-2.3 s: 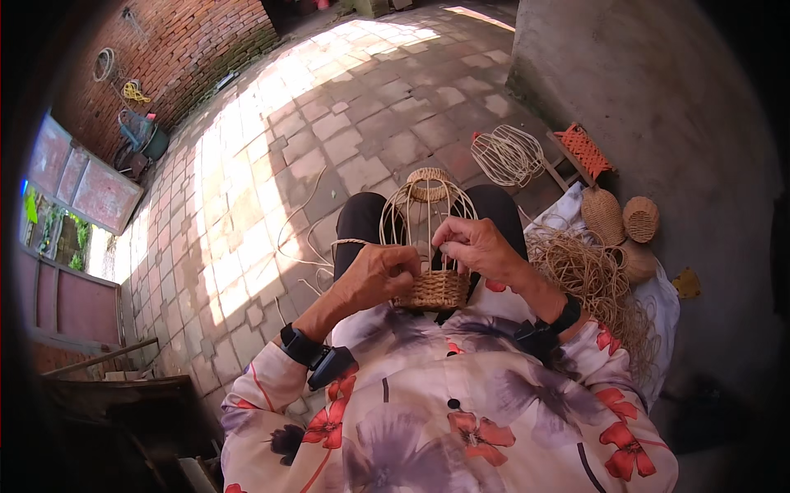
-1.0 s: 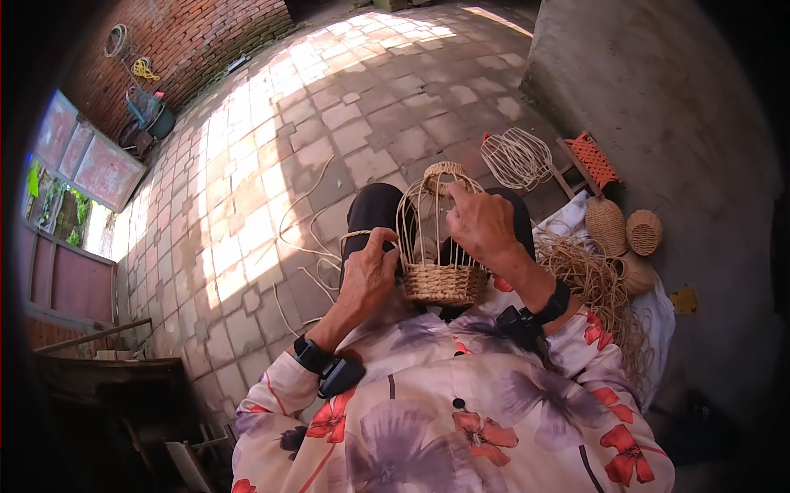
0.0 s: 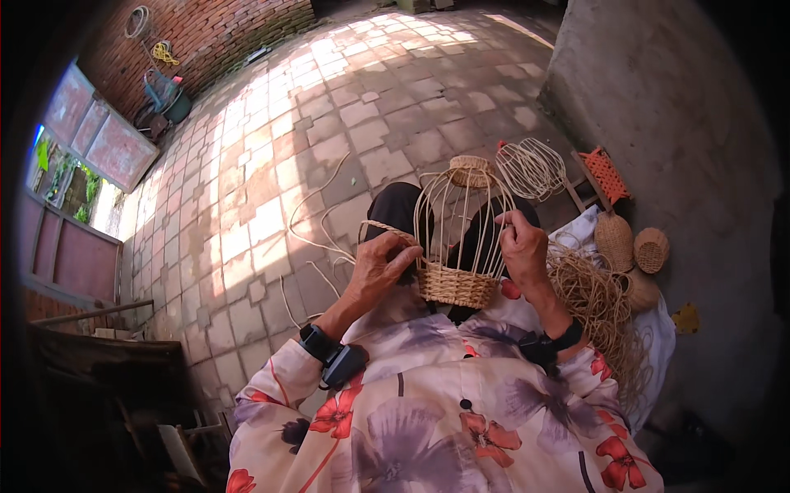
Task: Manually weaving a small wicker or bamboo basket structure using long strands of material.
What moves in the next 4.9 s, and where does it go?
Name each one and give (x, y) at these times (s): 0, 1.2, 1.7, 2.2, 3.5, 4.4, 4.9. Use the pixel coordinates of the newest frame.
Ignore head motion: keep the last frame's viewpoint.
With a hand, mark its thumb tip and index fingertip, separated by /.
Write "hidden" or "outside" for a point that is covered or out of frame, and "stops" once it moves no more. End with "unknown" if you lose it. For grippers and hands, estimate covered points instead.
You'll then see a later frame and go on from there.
twisted straw weaving strand: (377, 224) (394, 227) (373, 237) (357, 187) (355, 246) (407, 178) (386, 193)
left hand: (415, 251)/(411, 250) (444, 249)/(451, 222) (359, 248)/(353, 248) (427, 225)/(433, 231) (426, 224)/(427, 215) (393, 191)/(396, 173) (357, 210)/(359, 210)
right hand: (508, 226)/(501, 222) (471, 207)/(492, 177) (482, 212)/(493, 183) (486, 217)/(496, 192) (470, 214)/(475, 181) (497, 214)/(504, 185) (497, 215)/(505, 189)

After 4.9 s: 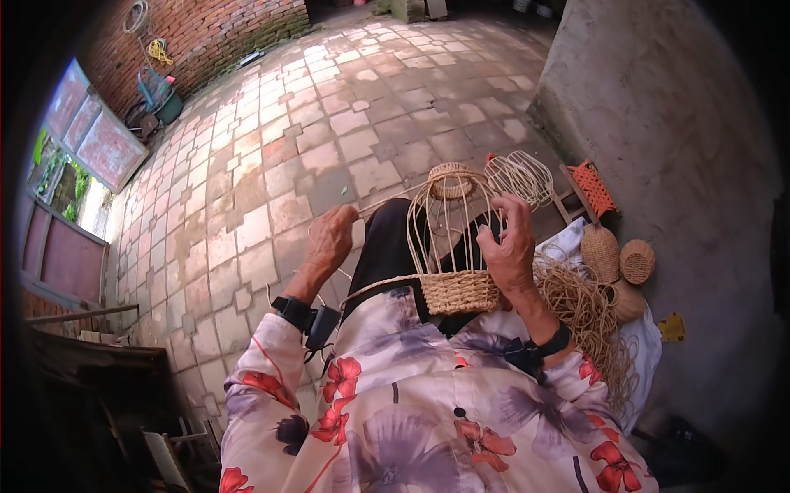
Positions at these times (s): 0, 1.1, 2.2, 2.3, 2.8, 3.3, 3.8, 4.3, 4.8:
twisted straw weaving strand: (377, 205) (393, 207) (382, 200) (397, 207) (409, 233) (372, 249) (390, 247) (322, 285) (329, 254)
left hand: (347, 221)/(349, 221) (418, 233)/(422, 240) (360, 221)/(363, 225) (408, 229)/(408, 232) (385, 236)/(384, 226) (262, 235)/(261, 228) (372, 252)/(360, 252) (263, 258)/(258, 244) (405, 274)/(402, 271)
right hand: (487, 230)/(496, 204) (478, 211)/(487, 191) (493, 221)/(500, 200) (495, 222)/(502, 202) (503, 227)/(508, 209) (503, 225)/(507, 206) (507, 227)/(508, 208) (505, 218)/(514, 204) (476, 222)/(487, 199)

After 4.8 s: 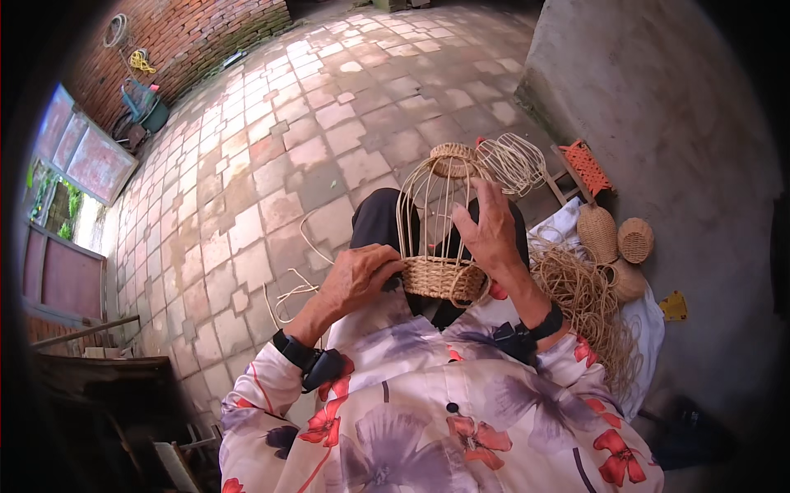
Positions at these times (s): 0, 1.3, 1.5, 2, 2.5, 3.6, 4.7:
twisted straw weaving strand: (317, 250) (352, 247) (364, 243) (370, 212) (377, 212) (401, 184) (414, 216)
left hand: (394, 266)/(392, 262) (326, 258)/(332, 260) (378, 247)/(393, 253) (432, 219)/(435, 210) (437, 231)/(445, 217) (406, 191)/(401, 169) (390, 206)/(387, 209)
right hand: (464, 208)/(475, 183) (488, 215)/(491, 196) (485, 217)/(487, 200) (485, 217)/(496, 199) (473, 213)/(480, 187) (477, 215)/(484, 200) (480, 218)/(487, 207)

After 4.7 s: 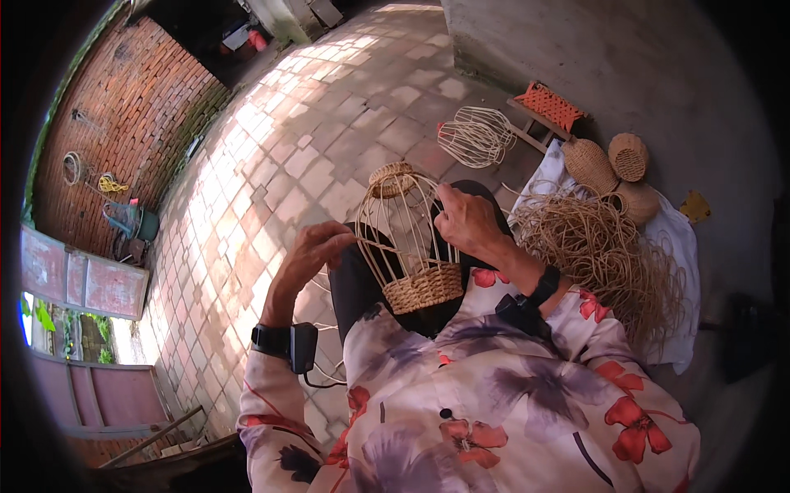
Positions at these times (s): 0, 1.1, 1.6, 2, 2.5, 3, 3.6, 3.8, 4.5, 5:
partly woven wicker basket: (409, 240) (407, 244) (402, 246) (405, 243) (393, 243) (387, 248) (388, 243) (399, 240) stops
twisted straw weaving strand: (373, 243) (357, 255) (374, 250) stops
long twisted straw strand: hidden hidden hidden hidden hidden hidden (525, 215) (482, 259) (477, 179) (377, 248)
tangled pile of straw strands: (592, 253) (592, 253) (592, 253) (592, 253) (602, 269) (596, 266) (631, 259) (631, 259) (632, 240) (602, 256)
left hand: (351, 242)/(353, 243) (409, 284)/(417, 270) (401, 269)/(414, 252) (401, 283)/(405, 273) (401, 279)/(402, 283) (373, 278)/(375, 271) (451, 279)/(445, 252) (464, 279)/(464, 279) (233, 241)/(246, 244) (206, 261)/(215, 255)
right hand: (445, 213)/(448, 199) (442, 217)/(445, 206) (438, 220)/(441, 206) (445, 214)/(448, 202) (578, 265)/(581, 257) (558, 263)/(567, 254) (487, 275)/(487, 273) (474, 277)/(471, 263) (680, 143)/(685, 136) (574, 235)/(590, 211)

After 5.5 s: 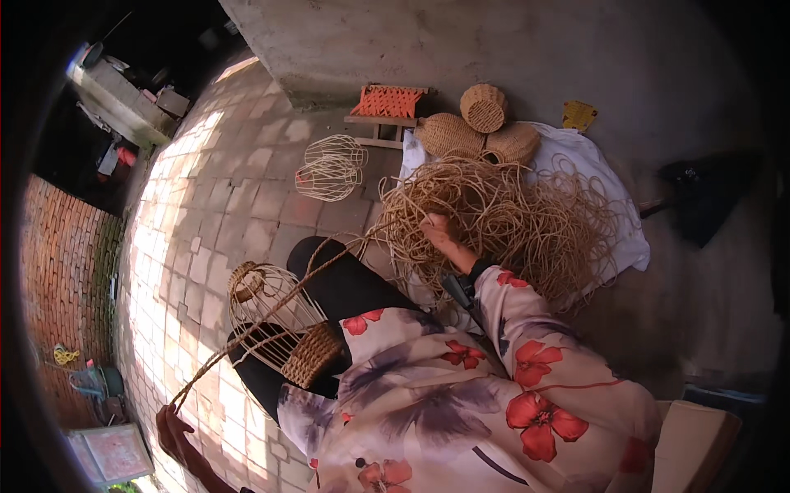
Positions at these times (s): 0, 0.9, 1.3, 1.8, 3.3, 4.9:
long twisted straw strand: (272, 311) (333, 302) (342, 292) (298, 349) (264, 339) (244, 439)
tangled pile of straw strands: (496, 226) (491, 228) (497, 228) (488, 227) (465, 247) (404, 238)
left hand: (169, 415)/(174, 409) (273, 361)/(275, 360) (299, 358)/(296, 329) (303, 354)/(311, 351) (157, 461)/(160, 456) (281, 384)/(284, 367)
right hand: (418, 224)/(424, 214) (474, 243)/(471, 253) (322, 339)/(319, 327) (464, 195)/(472, 197) (429, 211)/(434, 217) (291, 361)/(307, 351)

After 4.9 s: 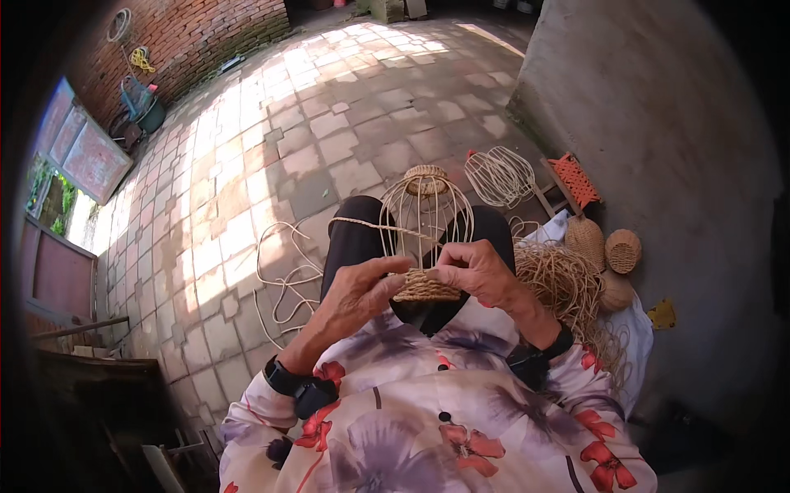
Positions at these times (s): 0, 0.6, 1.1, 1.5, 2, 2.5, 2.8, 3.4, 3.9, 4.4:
partly woven wicker basket: (426, 234) (431, 237) (439, 246) (432, 245) (429, 249) (430, 246) (430, 246) (431, 241) stops
twisted straw weaving strand: (370, 224) (370, 224) (370, 224) (370, 224) (370, 224) (370, 224) (370, 224) (357, 213) (371, 210) (379, 209)
long twisted straw strand: (290, 281) (285, 281) (288, 297) (290, 298) (290, 300) (291, 300) (296, 296) (294, 274) (310, 274) (310, 273)
left hand: (398, 279)/(405, 268) (368, 287)/(373, 295) (385, 276)/(385, 274) (401, 264)/(402, 270) (406, 254)/(408, 248) (409, 261)/(404, 259) (411, 258)/(408, 255) (395, 224)/(391, 216) (417, 223)/(415, 225) (413, 250)/(406, 251)
right hand: (431, 273)/(447, 280) (469, 210)/(463, 199) (485, 198)/(483, 189) (402, 260)/(404, 250) (435, 228)/(438, 222) (425, 226)/(421, 220) (435, 249)/(431, 240) (465, 252)/(469, 243) (456, 231)/(454, 228) (443, 234)/(439, 226)

